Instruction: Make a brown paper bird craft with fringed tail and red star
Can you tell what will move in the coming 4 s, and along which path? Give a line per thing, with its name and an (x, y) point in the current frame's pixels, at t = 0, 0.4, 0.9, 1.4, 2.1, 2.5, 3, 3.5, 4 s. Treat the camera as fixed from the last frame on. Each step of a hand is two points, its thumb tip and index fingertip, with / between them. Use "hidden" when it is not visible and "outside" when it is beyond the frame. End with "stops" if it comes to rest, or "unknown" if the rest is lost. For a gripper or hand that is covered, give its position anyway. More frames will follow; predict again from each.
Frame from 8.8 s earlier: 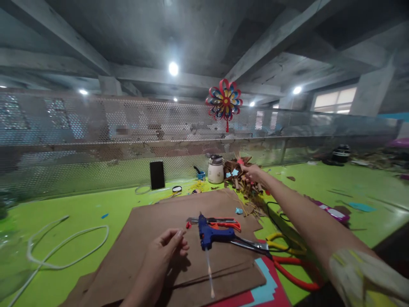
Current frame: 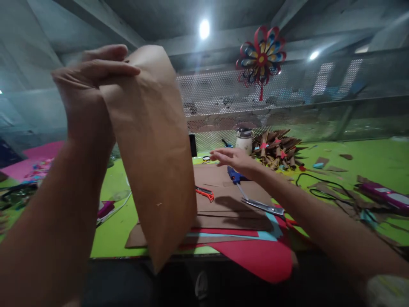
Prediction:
long brown paper sheet: (213, 208) (229, 229) (223, 233) (233, 248) (225, 242) (228, 234) (227, 229) (227, 230) (228, 233)
right hand: (216, 156)/(208, 156) (230, 199)/(223, 198) (231, 232)/(225, 231) (242, 194)/(234, 187) (224, 185)/(219, 184) (225, 185)/(223, 181) (229, 189)/(226, 187) (230, 191)/(225, 190) (231, 196)/(221, 197)

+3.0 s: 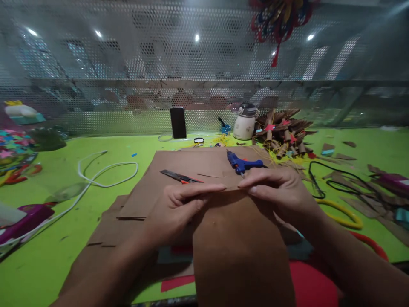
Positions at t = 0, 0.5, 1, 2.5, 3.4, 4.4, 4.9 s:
long brown paper sheet: (240, 252) (240, 255) (241, 264) (252, 266) (255, 270) (256, 260) (259, 272)
left hand: (212, 199)/(223, 189) (209, 206)/(225, 197) (215, 201)/(226, 201) (230, 219)/(225, 238) (232, 218)/(224, 238) (228, 213)/(223, 231) (230, 218)/(211, 239)
right hand: (247, 190)/(241, 187) (250, 195)/(244, 196) (250, 203)/(238, 209) (237, 214)/(237, 213) (240, 211)/(242, 218) (245, 207)/(240, 206) (247, 210)/(241, 211)

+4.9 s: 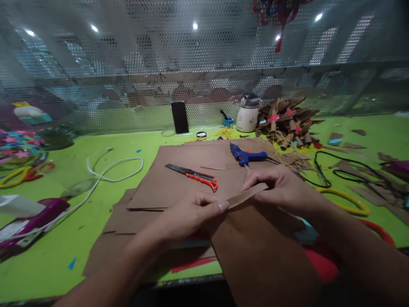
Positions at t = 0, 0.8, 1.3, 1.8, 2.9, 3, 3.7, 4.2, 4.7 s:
long brown paper sheet: (262, 254) (276, 253) (280, 248) (269, 259) (249, 242) (248, 241) (246, 237) (246, 237) (244, 240)
left hand: (234, 206)/(216, 226) (234, 213)/(235, 236) (227, 211)/(230, 224) (236, 203)/(227, 222) (221, 193)/(223, 182) (219, 194)/(222, 185) (218, 187)/(219, 183) (213, 188)/(215, 189) (214, 193)/(218, 172)
right hand: (251, 198)/(245, 200) (263, 193)/(258, 194) (265, 187)/(260, 187) (251, 198)/(246, 197) (252, 190)/(244, 183) (254, 190)/(245, 185) (247, 187)/(243, 180) (255, 185)/(255, 189) (257, 190)/(252, 194)

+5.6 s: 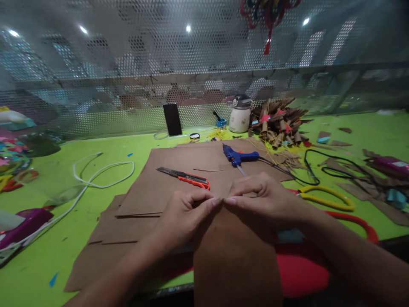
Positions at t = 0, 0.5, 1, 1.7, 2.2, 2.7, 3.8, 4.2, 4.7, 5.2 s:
long brown paper sheet: (236, 258) (229, 253) (235, 251) (243, 281) outside outside (250, 261) (253, 274) (246, 267) (249, 266)
left hand: (224, 202)/(224, 214) (208, 186)/(205, 197) (199, 181)/(193, 193) (215, 196)/(217, 192) (196, 197)/(211, 188) (230, 210)/(228, 199) (213, 188)/(213, 178) (211, 196)/(218, 187) (209, 183)/(221, 192) (235, 202)/(217, 220)
right hand: (229, 203)/(235, 216) (240, 182)/(244, 190) (243, 172)/(252, 184) (232, 202)/(220, 195) (246, 222)/(245, 219) (256, 201)/(247, 187) (247, 183)/(243, 176) (254, 188)/(249, 180) (254, 192)/(249, 193) (252, 195)/(245, 197)

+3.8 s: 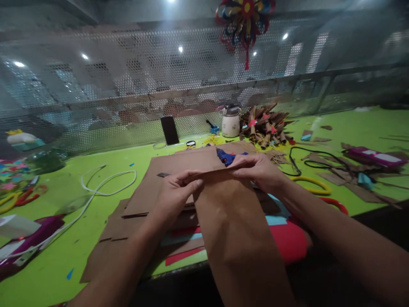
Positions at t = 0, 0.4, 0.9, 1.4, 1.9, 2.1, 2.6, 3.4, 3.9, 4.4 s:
long brown paper sheet: (238, 239) (239, 246) (232, 239) (234, 238) (239, 242) (257, 268) hidden (230, 257) (233, 237) (231, 236)
left hand: (206, 183)/(205, 175) (204, 188)/(209, 181) (200, 176)/(211, 184) (221, 190)/(209, 206) (221, 190)/(215, 204) (229, 194)/(226, 201) outside (213, 198)/(201, 211) (218, 199)/(215, 214) (214, 202)/(205, 219)
right hand: (233, 176)/(230, 171) (238, 179)/(234, 173) (238, 182)/(234, 183) (237, 185)/(231, 186) (236, 184)/(229, 185) (255, 187)/(247, 189) unknown

